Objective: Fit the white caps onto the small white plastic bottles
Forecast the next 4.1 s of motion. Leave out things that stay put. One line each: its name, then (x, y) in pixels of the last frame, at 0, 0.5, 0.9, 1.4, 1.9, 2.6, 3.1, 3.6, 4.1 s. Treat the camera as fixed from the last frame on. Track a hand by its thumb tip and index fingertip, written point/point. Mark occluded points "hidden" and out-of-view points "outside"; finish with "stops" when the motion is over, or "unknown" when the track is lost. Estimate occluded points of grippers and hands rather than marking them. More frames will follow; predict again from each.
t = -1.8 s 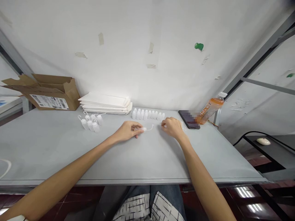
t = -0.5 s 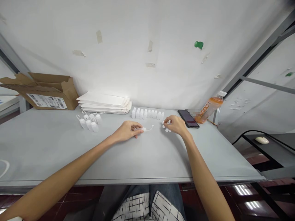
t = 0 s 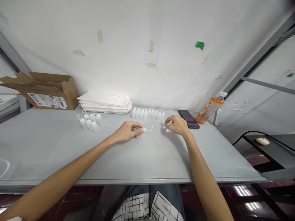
left hand: (145, 131)/(143, 131) (145, 131)/(144, 131) (144, 129)/(144, 128) (144, 128)/(142, 128) (144, 127)/(143, 129) (145, 130)/(143, 130) (145, 130)/(143, 130) (145, 125)/(144, 127) (144, 127)/(142, 124)
right hand: (167, 125)/(166, 125) (164, 123)/(166, 126) (149, 124)/(149, 127) (149, 127)/(148, 129) (151, 125)/(151, 128) (182, 117)/(180, 117) (181, 120)/(179, 120) (170, 114)/(168, 116) (145, 124)/(146, 124)

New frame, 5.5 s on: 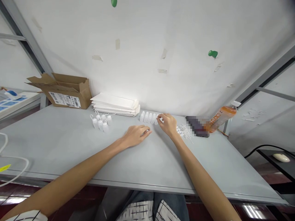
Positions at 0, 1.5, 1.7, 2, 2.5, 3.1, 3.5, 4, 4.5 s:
small white plastic bottle: (161, 120) (166, 119) (166, 119) (165, 119) (164, 120) (172, 121) stops
small white plastic bottle: (106, 127) (106, 127) (106, 127) (106, 127) (111, 126) (148, 130) stops
left hand: (151, 131)/(149, 133) (111, 113)/(108, 110) (105, 118)/(101, 117) (106, 122)/(105, 120) (111, 119)/(110, 121) (151, 125)/(147, 125) (152, 127)/(149, 125) (150, 128)/(150, 128) (150, 128)/(150, 131)
right hand: (159, 118)/(158, 119) (165, 116)/(164, 118) (165, 116)/(164, 119) (164, 116)/(164, 119) (164, 117)/(163, 121) (151, 129)/(150, 131) (151, 133)/(149, 134) (155, 126)/(153, 129) (152, 127)/(150, 130)

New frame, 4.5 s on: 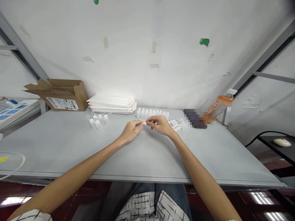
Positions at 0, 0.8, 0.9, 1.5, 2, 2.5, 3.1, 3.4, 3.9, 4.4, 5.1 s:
left hand: (145, 123)/(146, 127) (143, 119)/(144, 125) (143, 119)/(144, 125) (143, 120)/(143, 125) (145, 121)/(144, 119) (146, 124)/(142, 121) (146, 125)/(144, 121) (145, 124)/(144, 121) (146, 124)/(145, 122) (146, 124)/(146, 123) (145, 122)/(145, 125)

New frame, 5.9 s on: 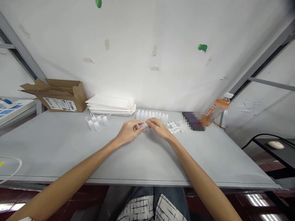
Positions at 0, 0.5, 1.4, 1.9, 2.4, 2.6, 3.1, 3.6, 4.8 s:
small white bottle cap: hidden hidden (147, 123) (147, 124) (149, 122) (152, 119) (169, 116) (170, 121) hidden
left hand: (146, 128)/(145, 124) (147, 126)/(145, 132) (146, 123)/(144, 125) (145, 121)/(141, 130) (143, 121)/(140, 130) (143, 121)/(140, 130) (144, 123)/(141, 131) (145, 124)/(141, 132) (147, 126)/(143, 134)
right hand: (147, 120)/(149, 127) (146, 122)/(150, 129) (147, 124)/(146, 123) (146, 125)/(146, 122) (147, 123)/(146, 122) (151, 119)/(150, 118) (170, 115)/(170, 115) (172, 122)/(169, 121) (170, 126)/(170, 128)

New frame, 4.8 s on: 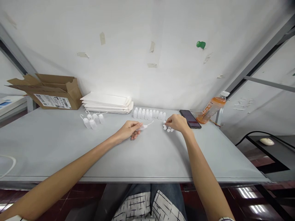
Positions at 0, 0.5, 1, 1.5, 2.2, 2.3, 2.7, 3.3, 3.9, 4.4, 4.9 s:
left hand: (144, 124)/(140, 131) (144, 124)/(139, 132) (144, 124)/(139, 132) (144, 124)/(139, 132) (145, 124)/(139, 132) (145, 124)/(139, 133) (145, 125)/(139, 133) (145, 125)/(139, 133) (144, 124)/(144, 127) (144, 123)/(144, 123) (143, 120)/(144, 123)
right hand: (167, 123)/(167, 126) (165, 125)/(165, 126) (165, 120)/(166, 120) (168, 124)/(165, 124) (169, 123)/(166, 125) (170, 123)/(167, 124) (165, 121)/(165, 122) (168, 124)/(166, 125) (151, 119)/(153, 126) (147, 120)/(149, 127) (149, 117)/(150, 124)

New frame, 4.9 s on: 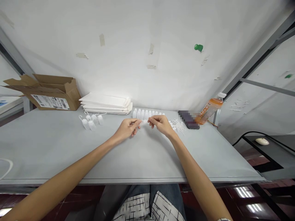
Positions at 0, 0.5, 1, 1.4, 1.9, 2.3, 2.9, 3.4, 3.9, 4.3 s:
left hand: (142, 121)/(143, 124) (143, 125)/(143, 122) (143, 123)/(143, 124) (142, 122)/(142, 129) (142, 121)/(141, 128) (143, 123)/(142, 129) (143, 123)/(141, 130) (143, 124)/(143, 127) (143, 125)/(144, 123) (144, 126)/(143, 123)
right hand: (149, 118)/(149, 125) (143, 124)/(143, 124) (143, 125)/(143, 123) (143, 125)/(142, 125) (152, 118)/(152, 117) (179, 115)/(180, 117) (177, 120)/(177, 120) (172, 113)/(171, 115) (148, 124)/(147, 124) (146, 123)/(147, 125)

